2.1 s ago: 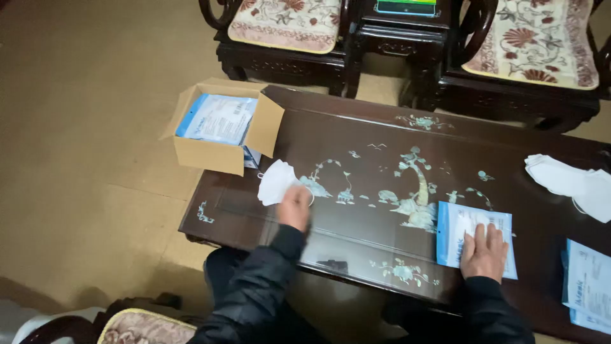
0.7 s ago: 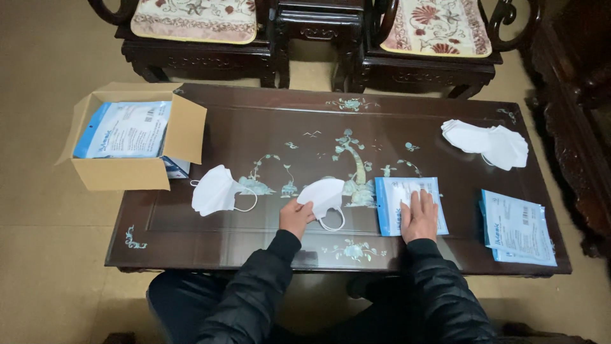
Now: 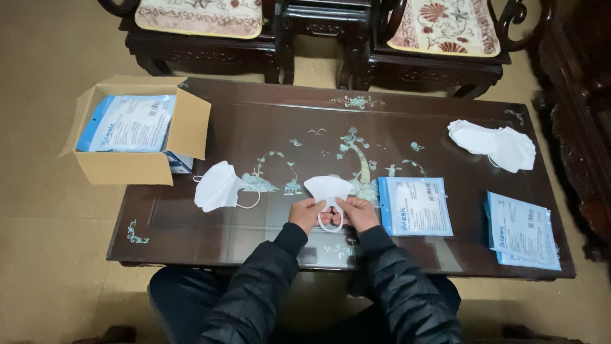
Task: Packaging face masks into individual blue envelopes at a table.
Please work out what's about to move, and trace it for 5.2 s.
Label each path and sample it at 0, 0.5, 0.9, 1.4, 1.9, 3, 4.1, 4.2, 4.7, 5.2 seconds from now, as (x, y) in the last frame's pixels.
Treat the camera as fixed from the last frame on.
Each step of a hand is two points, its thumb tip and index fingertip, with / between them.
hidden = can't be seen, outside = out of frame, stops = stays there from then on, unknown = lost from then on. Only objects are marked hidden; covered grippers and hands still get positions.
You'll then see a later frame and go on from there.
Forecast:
blue mask envelope: (414, 205) (414, 205) (414, 205) (414, 205) (415, 205) (350, 207) (350, 208) (349, 208) (353, 210) (423, 208)
white face mask: (328, 188) (330, 189) (328, 214) (325, 204) (326, 205) hidden hidden hidden hidden hidden
left hand: (327, 202)/(324, 203) (324, 205)/(324, 204) (321, 199)/(319, 193) (325, 197)/(319, 196) (322, 200)/(319, 197) (343, 206)/(335, 207) (342, 205)/(337, 206) (341, 206)/(337, 207) (303, 200)/(296, 196) (293, 203)/(294, 198)
right hand: (334, 200)/(336, 206) (335, 205)/(335, 204) (336, 208)/(337, 201) (364, 198)/(370, 190) (389, 208)/(397, 208) (347, 210)/(357, 189) (346, 213)/(351, 192) (345, 213)/(351, 193) (342, 210)/(353, 191) (414, 207)/(424, 193)

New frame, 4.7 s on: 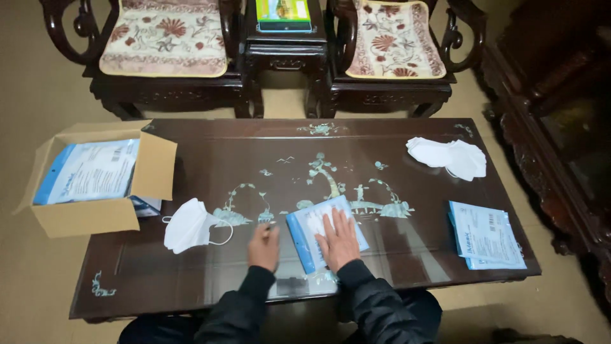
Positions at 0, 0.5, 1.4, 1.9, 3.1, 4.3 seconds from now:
blue mask envelope: (327, 233) (392, 223) stops
white face mask: (189, 225) (189, 225) (191, 223) (262, 220) (294, 217) (294, 232)
left hand: (276, 229)/(270, 226) (267, 233)/(269, 228) (181, 239)/(162, 224) (252, 232)/(248, 231) (293, 226)/(292, 227) (291, 226)/(289, 224)
right hand: (315, 235)/(324, 214) (384, 224)/(392, 209) (384, 224)/(391, 210) (384, 224)/(392, 209) (302, 228)/(303, 228) (357, 214)/(365, 207)

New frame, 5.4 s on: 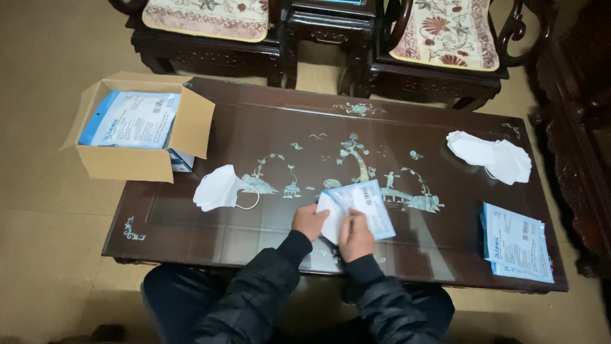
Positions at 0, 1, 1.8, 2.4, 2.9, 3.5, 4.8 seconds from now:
blue mask envelope: (360, 210) (352, 210) (350, 211) (368, 210) (421, 214) stops
white face mask: (218, 187) (218, 187) (218, 187) (218, 187) (218, 187) (219, 186) (324, 194)
left hand: (326, 212)/(322, 212) (345, 211)/(337, 212) (345, 207)/(333, 205) (305, 204)/(303, 199) (288, 198)/(286, 193) (209, 198)/(193, 183) (311, 196)/(312, 198)
right hand: (346, 218)/(349, 218) (348, 215)/(355, 195) (345, 217)/(352, 195) (359, 213)/(366, 194) (414, 216)/(423, 200) (415, 217)/(424, 202) (329, 206)/(330, 205)

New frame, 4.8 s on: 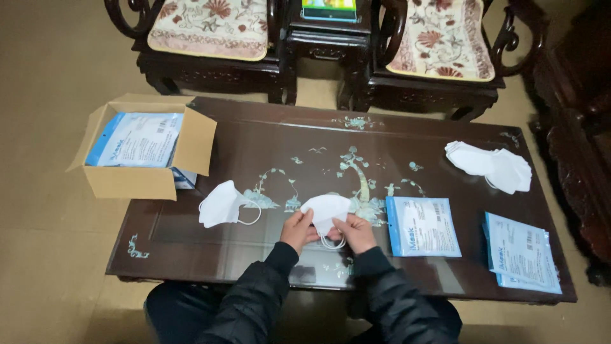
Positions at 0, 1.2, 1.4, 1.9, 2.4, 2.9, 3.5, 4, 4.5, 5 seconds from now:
blue mask envelope: (423, 226) (423, 226) (423, 226) (423, 226) (424, 226) (361, 221) (353, 224) stops
white face mask: (327, 209) (326, 229) (325, 221) (325, 221) (325, 221) (334, 224) hidden hidden hidden hidden
left hand: (313, 211)/(315, 212) (317, 216)/(317, 210) (312, 209)/(313, 211) (324, 217)/(318, 215) (322, 216)/(319, 214) (330, 221)/(327, 220) (351, 218)/(342, 218) (344, 224)/(335, 232) (346, 219)/(331, 220) (322, 219)/(316, 215)
right hand: (332, 220)/(332, 220) (336, 224)/(338, 219) (338, 217)/(341, 213) (392, 221)/(409, 211) (403, 230)/(409, 234) (351, 231)/(352, 232) (352, 225)/(361, 206) (351, 227)/(357, 206) (348, 228)/(353, 208) (342, 228)/(353, 207)

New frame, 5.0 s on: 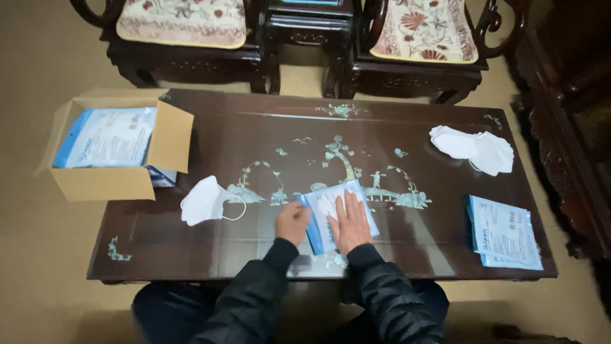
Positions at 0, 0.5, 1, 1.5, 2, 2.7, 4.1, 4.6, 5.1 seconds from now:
blue mask envelope: (338, 216) (397, 212) (408, 214) (408, 214) (408, 214) (408, 214) (408, 214) (409, 212) (364, 213)
white face mask: (205, 200) (205, 200) (205, 200) (204, 199) (261, 197) (310, 198) (306, 211) (306, 214) (328, 225)
left hand: (307, 210)/(302, 206) (282, 207)/(282, 201) (203, 204)/(192, 198) (202, 210)/(179, 198) (249, 205)/(246, 204) (306, 210)/(301, 208) (303, 206)/(297, 205) (304, 208)/(300, 205) (327, 216)/(325, 216)
right hand: (327, 218)/(337, 197) (392, 208)/(399, 195) (402, 212)/(411, 200) (402, 211)/(411, 200) (399, 212)/(414, 203) (312, 210)/(313, 212) (334, 202)/(337, 200) (379, 218)/(394, 211) (357, 221)/(360, 215)

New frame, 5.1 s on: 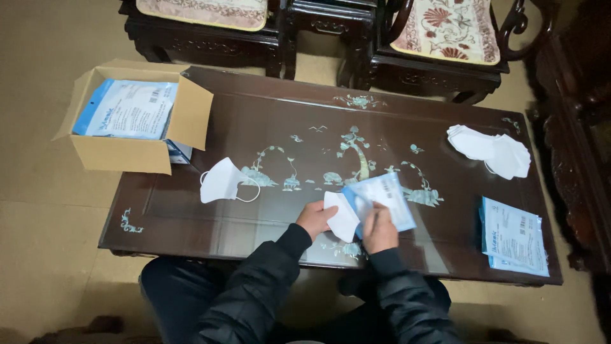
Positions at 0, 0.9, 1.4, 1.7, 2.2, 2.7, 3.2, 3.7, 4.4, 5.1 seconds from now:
blue mask envelope: (378, 205) (347, 209) (347, 207) (347, 207) (345, 208) (401, 209) (423, 213) stops
white face mask: (221, 181) (221, 181) (221, 181) (221, 181) (221, 181) (221, 181) (221, 181) (224, 179) (227, 178) (315, 203)
left hand: (340, 206)/(338, 206) (351, 197)/(329, 197) (339, 206)/(327, 212) (342, 201)/(336, 200) (339, 205)/(328, 212) (304, 200)/(302, 195) (248, 186)/(242, 182) (224, 192)/(205, 188) (222, 189)/(206, 181) (305, 211)/(299, 193)
right hand: (371, 213)/(374, 208) (346, 211)/(357, 189) (347, 209)/(353, 188) (346, 210)/(351, 189) (339, 210)/(347, 189) (397, 209)/(403, 192) (418, 211)/(425, 197) (417, 210)/(425, 197) (417, 209)/(424, 196) (375, 207)/(384, 189)

